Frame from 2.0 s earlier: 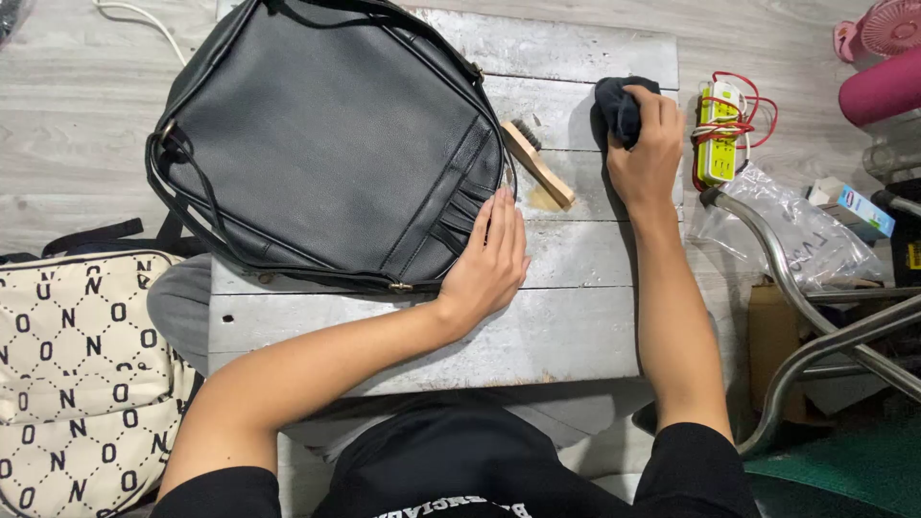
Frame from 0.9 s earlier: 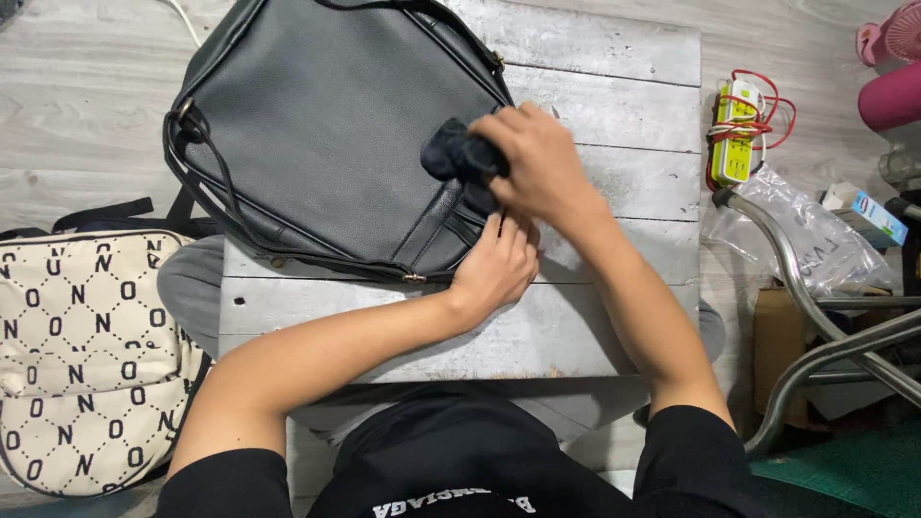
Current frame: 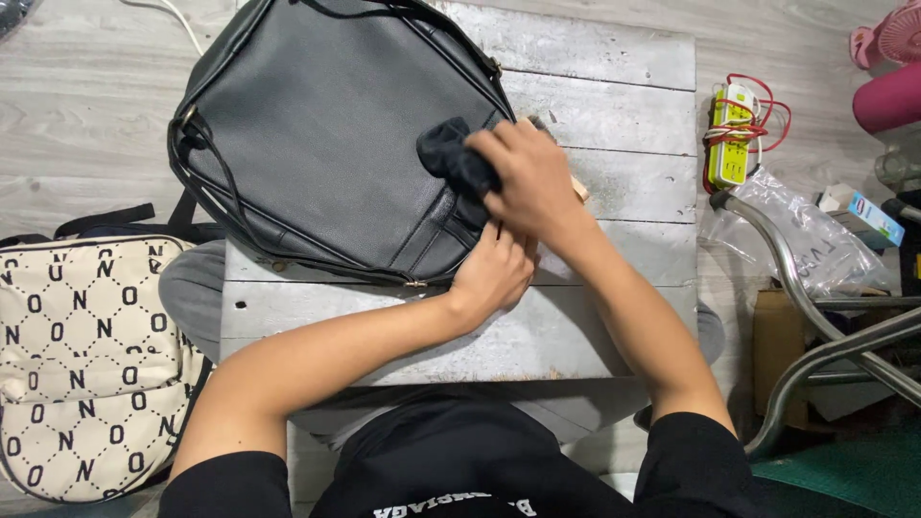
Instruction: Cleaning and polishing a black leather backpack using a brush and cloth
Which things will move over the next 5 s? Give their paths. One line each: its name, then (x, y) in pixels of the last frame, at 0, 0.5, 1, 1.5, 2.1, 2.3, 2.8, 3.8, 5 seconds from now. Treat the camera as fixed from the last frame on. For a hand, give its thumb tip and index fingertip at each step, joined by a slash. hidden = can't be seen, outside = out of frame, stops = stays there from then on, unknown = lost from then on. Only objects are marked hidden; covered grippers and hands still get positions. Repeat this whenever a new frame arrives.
dark cloth: (458, 155) (641, 86) (642, 107) stops
wooden-handled brush: (564, 173) (564, 173) (564, 173) (505, 170) (489, 174) (468, 216) (499, 169) (498, 169) (471, 213)
left hand: (525, 264)/(512, 259) (539, 253)/(528, 201) (539, 246)/(529, 201) (527, 258)/(519, 222) (527, 257)/(518, 239) (517, 267)/(511, 259) (525, 253)/(519, 231) (525, 254)/(515, 233) (521, 266)/(512, 254)
right hand: (487, 187)/(470, 146) (649, 89)/(685, 69) (560, 168)/(590, 150) (519, 195)/(513, 171) (506, 196)/(490, 166) (491, 226)/(468, 204) (517, 196)/(500, 159) (512, 191)/(499, 160) (493, 222)/(471, 201)

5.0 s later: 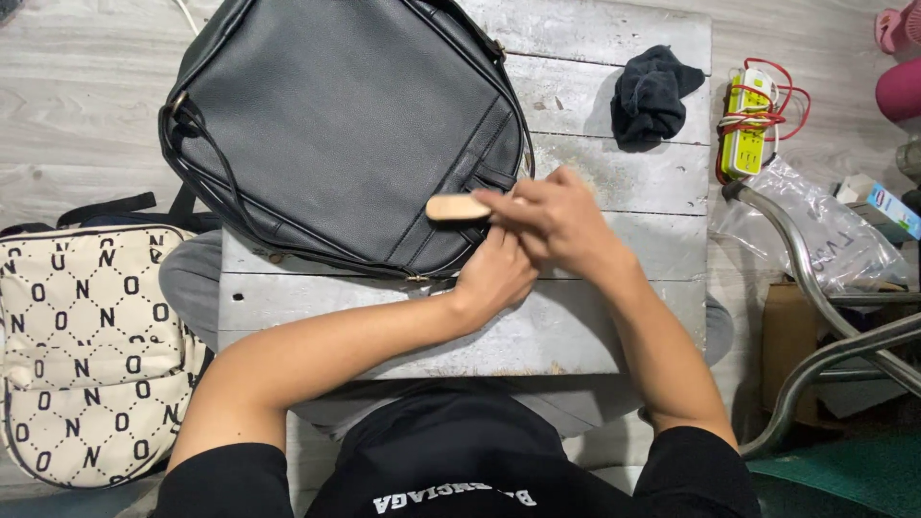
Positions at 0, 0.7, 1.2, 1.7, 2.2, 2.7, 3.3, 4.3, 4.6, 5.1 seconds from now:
wooden-handled brush: (473, 207) (476, 199) (493, 174) (463, 221) (508, 157) (492, 177) (501, 143) (505, 139) (518, 126) (512, 135)
left hand: (526, 261)/(517, 248) (524, 259)/(517, 248) (526, 253)/(521, 227) (525, 253)/(522, 226) (529, 247)/(524, 220) (536, 248)/(528, 224) (539, 241)/(529, 218) (544, 240)/(529, 218) stops
right hand: (498, 216)/(475, 194) (503, 212)/(483, 188) (516, 197)/(497, 165) (491, 232)/(462, 207) (529, 186)/(510, 150) (513, 194)/(496, 168) (522, 173)/(505, 140) (523, 171)/(512, 146) (533, 156)/(524, 119) (525, 159)/(516, 128)

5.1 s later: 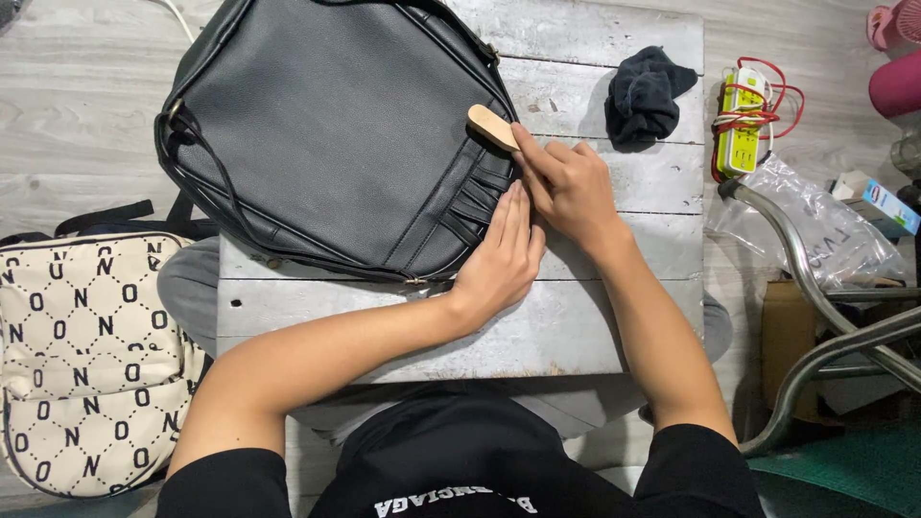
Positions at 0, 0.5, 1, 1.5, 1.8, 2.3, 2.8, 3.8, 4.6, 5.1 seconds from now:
black leather backpack: (340, 132) (340, 132) (333, 135) (336, 132) (342, 134) (341, 129) (344, 129) (359, 111) (366, 118) (366, 118)
dark cloth: (646, 96) (646, 96) (646, 96) (646, 96) (646, 96) (646, 96) (646, 96) (644, 83) (634, 90) (491, 175)
wooden-handled brush: (505, 135) (506, 135) (507, 132) (594, 88) (570, 104) (559, 117) (570, 121) stops
left hand: (542, 238)/(528, 215) (544, 246)/(543, 222) (477, 184)/(486, 186) (407, 258)/(434, 174) (423, 237)/(442, 170) (326, 125)/(309, 35) (225, 89)/(178, 56) (229, 174)/(191, 109) (474, 278)/(480, 225) (492, 267)/(499, 254)
right hand: (519, 159)/(509, 129) (518, 155)/(510, 128) (523, 161)/(509, 131) (600, 117)/(610, 81) (579, 126)/(581, 97) (565, 136)/(574, 114) (483, 243)/(520, 224) (624, 102)/(637, 111) (594, 113)/(643, 56) (509, 189)/(490, 162)

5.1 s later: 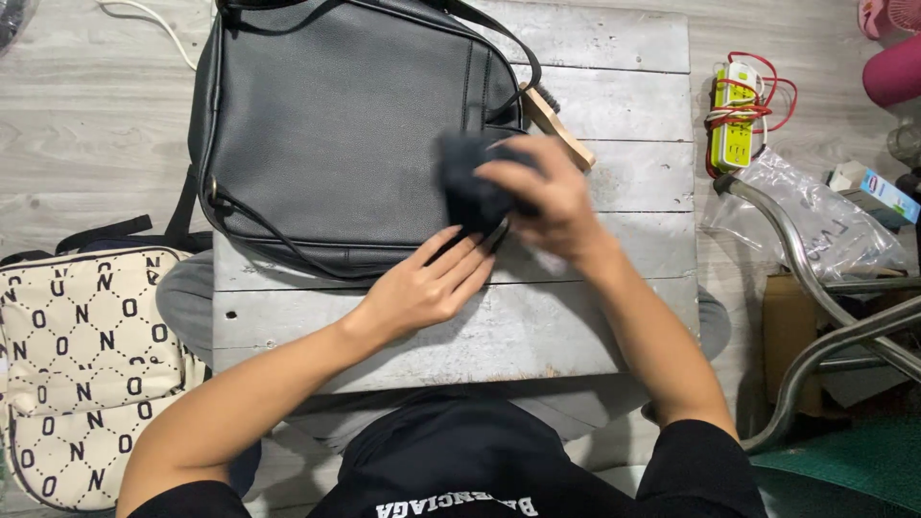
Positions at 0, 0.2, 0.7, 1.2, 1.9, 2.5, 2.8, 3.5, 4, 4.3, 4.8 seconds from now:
dark cloth: (478, 180) (433, 182) (434, 166) (445, 169) (540, 175) (630, 92) stops
wooden-handled brush: (558, 127) (558, 127) (558, 127) (558, 127) (558, 127) (558, 127) (551, 115) (489, 168) (475, 213) (477, 232) (492, 180)
left hand: (484, 272)/(491, 257) (488, 278)/(493, 267) (434, 253)/(402, 185) (442, 262)/(391, 182) (444, 259)/(401, 181) (472, 255)/(474, 224) (457, 249)/(424, 259) (439, 249)/(430, 217) (452, 256)/(412, 186) (452, 260)/(390, 180) (452, 266)/(382, 187)
right hand: (499, 193)/(478, 166) (450, 191)/(430, 154) (479, 192)/(446, 131) (473, 200)/(462, 158) (550, 198)/(568, 146) (591, 130)/(610, 103) (566, 134)/(572, 124) (501, 186)/(490, 153) (496, 226)/(479, 203) (501, 242)/(481, 221) (509, 198)/(493, 171)

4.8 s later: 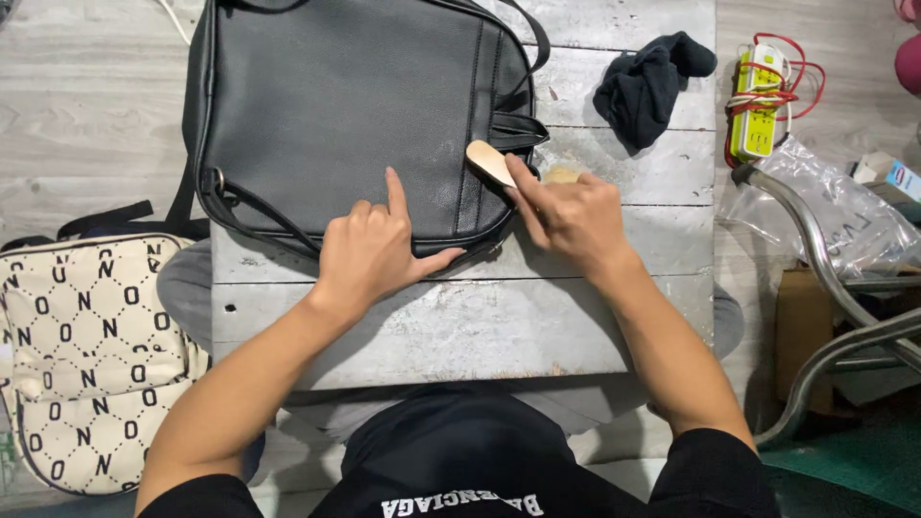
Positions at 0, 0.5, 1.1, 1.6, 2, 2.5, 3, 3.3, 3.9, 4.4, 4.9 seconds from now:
wooden-handled brush: (504, 171) (486, 230) (484, 236) (605, 109) (578, 101) (568, 115) (568, 115) (566, 109) (589, 92) (538, 145) (531, 176)
left hand: (459, 258)/(389, 175) (456, 243)/(415, 153) (454, 253)/(411, 159) (491, 239)/(474, 166) (475, 237)/(483, 214) (485, 248)/(468, 245) (470, 239)/(456, 233) (469, 238)/(474, 218) (487, 241)/(489, 226) (441, 180)/(431, 162) (396, 150)/(388, 144)
right hand: (519, 190)/(504, 161) (507, 236)/(485, 214) (505, 243)/(485, 222) (606, 133)/(616, 97) (578, 133)/(589, 94) (623, 98)/(687, 52) (599, 98)/(658, 39) (562, 132)/(588, 108) (594, 120)/(606, 76) (549, 157)/(548, 131) (539, 187)/(523, 153)

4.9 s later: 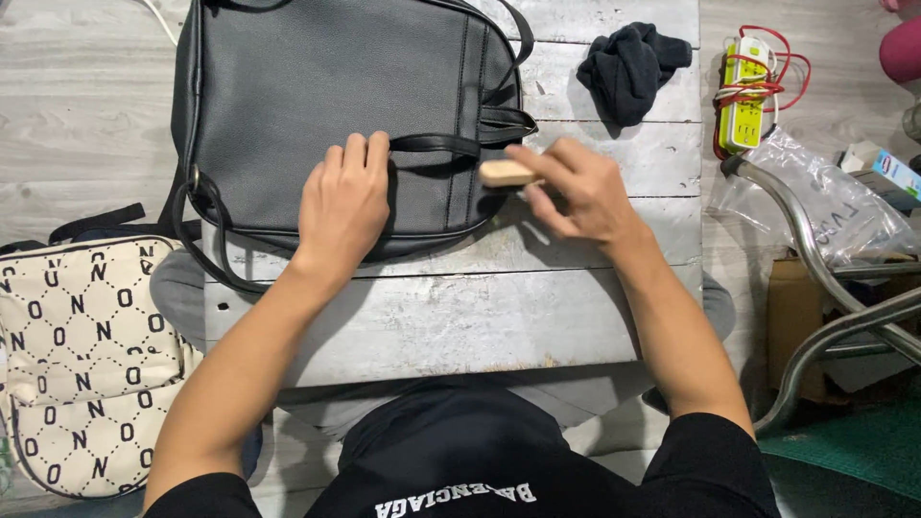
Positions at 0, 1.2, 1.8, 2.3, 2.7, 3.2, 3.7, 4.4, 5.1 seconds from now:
wooden-handled brush: (520, 173) (498, 188) (460, 211) (478, 174) (472, 192) (478, 172) (465, 209) (584, 95) (563, 96)
left hand: (382, 150)/(374, 144) (395, 150)/(364, 150) (394, 149)/(368, 148) (397, 148)/(370, 147) (396, 148)/(370, 146) (391, 141)/(375, 132) (391, 130)/(377, 123) (386, 134)/(372, 140) (389, 137)/(374, 139)
right hand: (527, 184)/(510, 150) (522, 212)/(489, 191) (479, 225)/(452, 204) (492, 191)/(473, 170) (494, 209)/(477, 193) (496, 190)/(478, 171) (481, 220)/(457, 200) (592, 116)/(593, 86) (563, 127)/(561, 93)

